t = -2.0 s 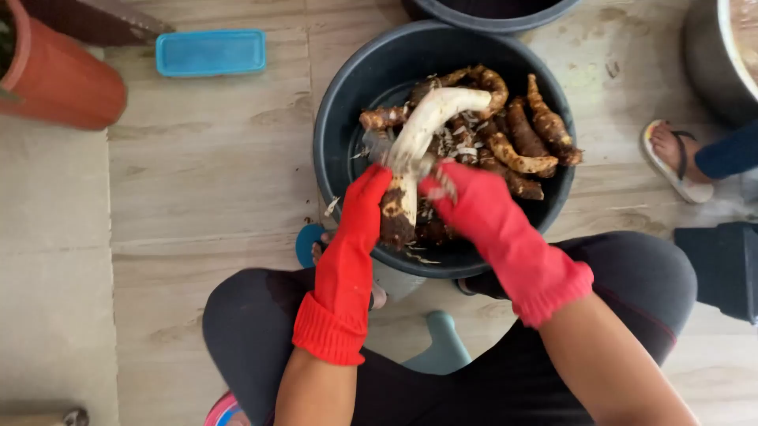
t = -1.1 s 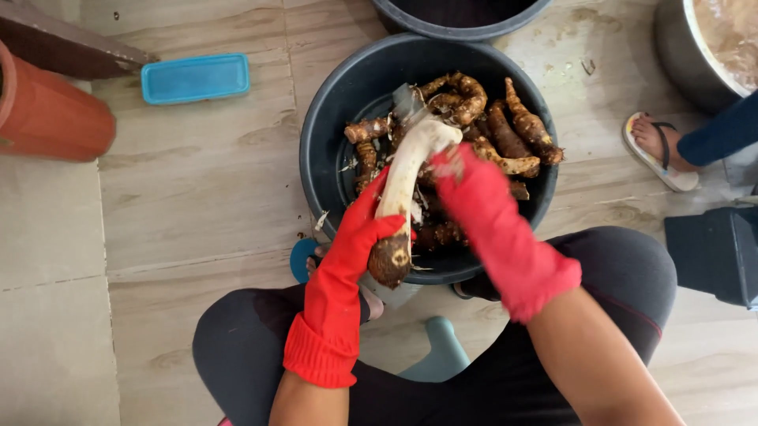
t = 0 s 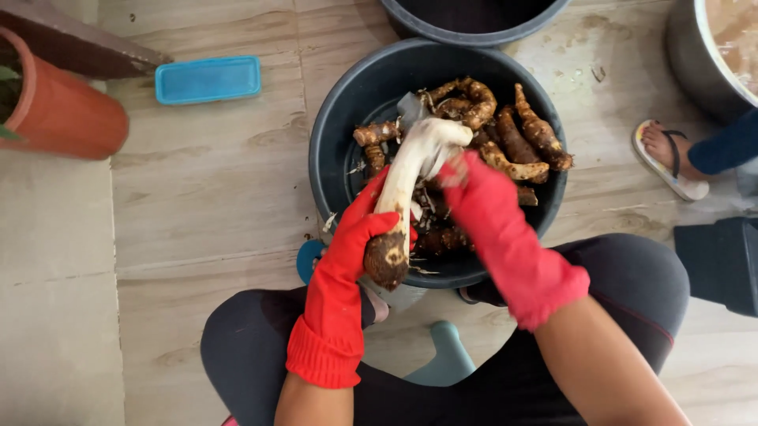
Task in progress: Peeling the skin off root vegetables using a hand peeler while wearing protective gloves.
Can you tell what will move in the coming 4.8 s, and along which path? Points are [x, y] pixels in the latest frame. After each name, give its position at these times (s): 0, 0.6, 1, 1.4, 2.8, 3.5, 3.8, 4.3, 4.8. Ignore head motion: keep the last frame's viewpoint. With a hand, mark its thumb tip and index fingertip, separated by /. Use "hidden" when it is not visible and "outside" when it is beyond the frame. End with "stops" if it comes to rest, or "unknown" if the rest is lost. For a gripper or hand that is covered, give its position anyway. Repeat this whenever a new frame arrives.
long curved white taro root: [402, 183] [413, 182] [425, 195] [396, 183] [427, 237] [432, 233] [427, 226] [389, 225] [371, 226]
metal peeler with yellow handle: [437, 151] [464, 134] [509, 141] [497, 130] [445, 141] [459, 141] [449, 149] [442, 190] [445, 195]
left hand: [397, 213]/[395, 168] [417, 230]/[403, 166] [421, 239]/[421, 173] [370, 183]/[406, 162] [456, 238]/[440, 207] [457, 249]/[452, 233] [450, 237]/[427, 211] [441, 213]/[404, 179] [421, 214]/[396, 176]
right hand: [448, 180]/[462, 171] [468, 160]/[474, 165] [510, 141]/[495, 151] [491, 144]/[479, 141] [459, 155]/[461, 142] [462, 154]/[469, 150] [457, 158]/[464, 153] [444, 207]/[446, 180] [451, 211]/[458, 194]

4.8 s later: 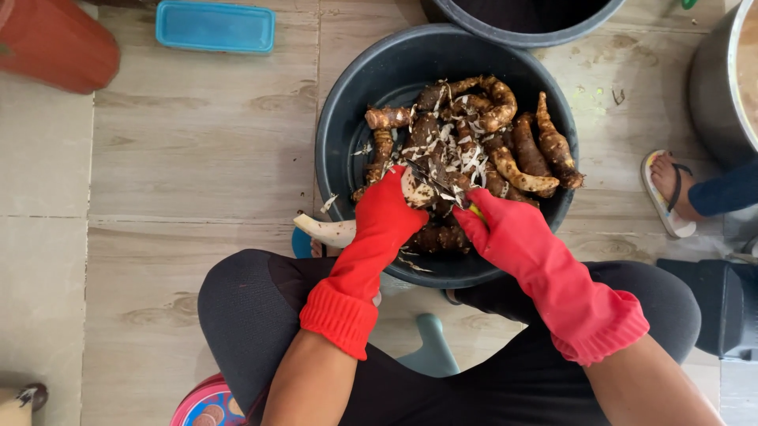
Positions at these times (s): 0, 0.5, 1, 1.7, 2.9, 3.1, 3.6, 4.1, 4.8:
long curved white taro root: [374, 217] [373, 220] [377, 219] [371, 216] [420, 210] [415, 204] [410, 210] [412, 209] [413, 202]
metal peeler with yellow handle: [457, 198] [451, 188] [453, 191] [447, 184] [464, 145] [436, 183] [458, 154] [467, 151] [462, 157]
left hand: [428, 212]/[407, 168] [420, 216]/[400, 169] [423, 226]/[406, 167] [405, 219]/[406, 173] [436, 214]/[421, 191] [432, 243]/[417, 206] [429, 226]/[402, 187] [429, 226]/[406, 183] [431, 224]/[405, 181]
right hand: [461, 215]/[470, 198] [451, 205]/[463, 198] [453, 204]/[461, 195] [437, 190]/[448, 192] [462, 162]/[476, 159] [438, 204]/[453, 194] [458, 172]/[475, 177] [461, 170]/[477, 169] [459, 177]/[476, 178]

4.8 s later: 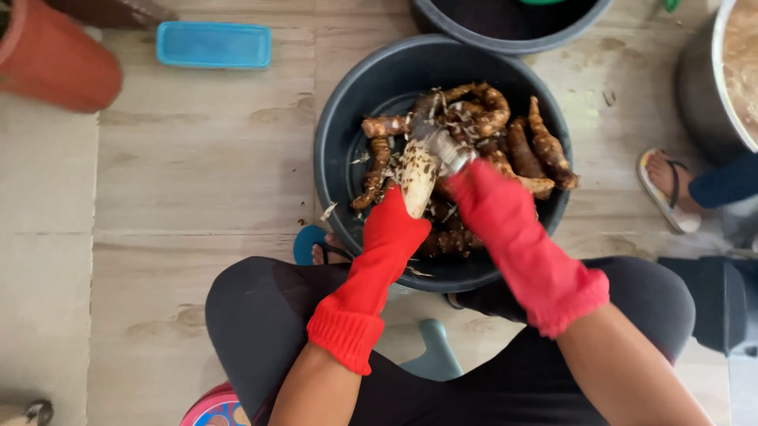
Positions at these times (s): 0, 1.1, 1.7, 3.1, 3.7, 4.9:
metal peeler with yellow handle: [457, 161] [486, 143] [443, 174] [418, 197] [458, 146] [439, 173]
left hand: [429, 228]/[403, 186] [430, 236]/[406, 196] [425, 214]/[398, 188] [428, 211]/[407, 196] [440, 216]/[410, 205] [424, 231]/[400, 184]
right hand: [455, 181]/[472, 181] [477, 158]/[496, 159] [442, 189]/[457, 180] [424, 212]/[437, 202] [456, 166]/[472, 158] [439, 190]/[450, 176]

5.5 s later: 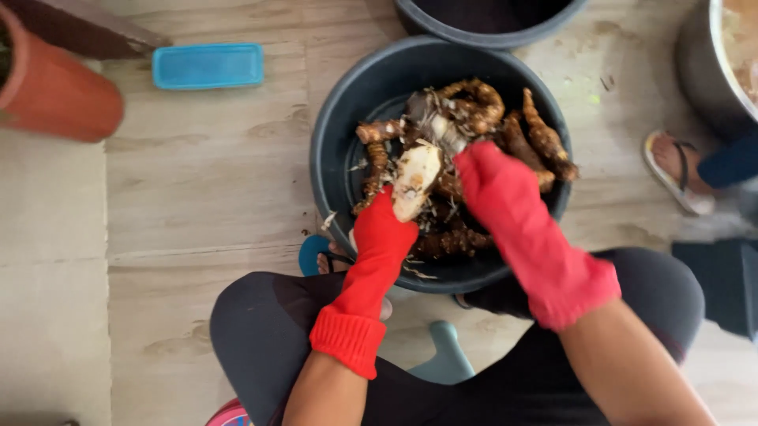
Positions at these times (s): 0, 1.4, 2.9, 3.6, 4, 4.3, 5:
metal peeler with yellow handle: [455, 143] [463, 136] [436, 164] [460, 141] [442, 147] [463, 129] [461, 135]
left hand: [425, 238]/[400, 195] [425, 237]/[403, 218] [416, 228]/[417, 225] [423, 242]/[420, 228] [433, 235]/[424, 217] [430, 240]/[422, 221] [428, 242]/[419, 223]
right hand: [459, 160]/[469, 154] [462, 153]/[476, 151] [432, 184]/[446, 184] [465, 154]/[476, 148] [441, 173]/[454, 169] [464, 143]/[475, 141] [462, 154]/[474, 154]

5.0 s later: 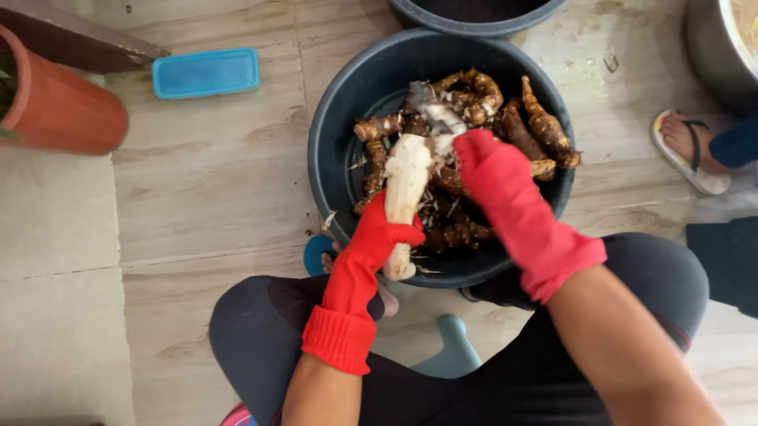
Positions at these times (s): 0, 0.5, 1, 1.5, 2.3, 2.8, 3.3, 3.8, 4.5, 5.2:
long curved white taro root: [402, 206] [395, 202] [401, 203] [398, 201] [420, 230] [400, 233] [396, 218] [393, 220] [392, 225] [393, 227]
metal peeler with yellow handle: [455, 128] [424, 159] [450, 133] [417, 175] [455, 135] [442, 137] [422, 161] [445, 140] [440, 140] [433, 139]
left hand: [424, 238]/[415, 219] [428, 220]/[408, 217] [429, 230]/[404, 219] [426, 213]/[409, 206] [443, 217]/[421, 198] [421, 223]/[409, 208] [419, 218]/[399, 201] [418, 225]/[392, 190] [415, 218]/[404, 205] [417, 225]/[410, 211]
right hand: [457, 147]/[469, 146] [426, 173]/[433, 170] [455, 147]/[468, 142] [420, 194]/[437, 186] [452, 141]/[445, 145] [444, 154]/[456, 146] [416, 181]/[426, 174] [444, 158]/[453, 150] [439, 167]/[452, 160] [438, 156]/[446, 152]

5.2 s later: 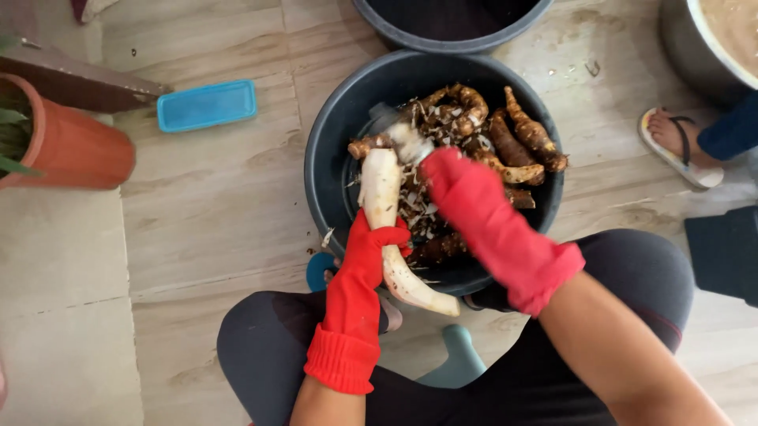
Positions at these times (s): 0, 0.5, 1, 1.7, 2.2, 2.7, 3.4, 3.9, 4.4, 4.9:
long curved white taro root: [386, 239] [388, 241] [400, 254] [395, 248] [393, 254] [397, 247] [392, 247] [395, 257] [417, 253] [417, 251]
metal peeler with yellow handle: [420, 153] [435, 156] [421, 162] [392, 201] [428, 149] [401, 178] [396, 201] [439, 149] [424, 171] [416, 171]
left hand: [409, 236]/[401, 222] [411, 244]/[405, 233] [411, 238]/[420, 224] [418, 228]/[412, 231] [415, 245]/[409, 234] [422, 233]/[412, 223] [407, 243]/[415, 243] [415, 249]/[409, 246] [426, 226]/[425, 211] [441, 233]/[430, 215]
right hand: [426, 169]/[434, 164] [436, 160]/[448, 157] [430, 165]/[418, 167] [403, 217]/[409, 209] [428, 161]/[438, 152] [402, 195]/[413, 188] [404, 214]/[415, 213] [438, 161]/[450, 157] [424, 182]/[428, 177] [417, 188]/[427, 181]

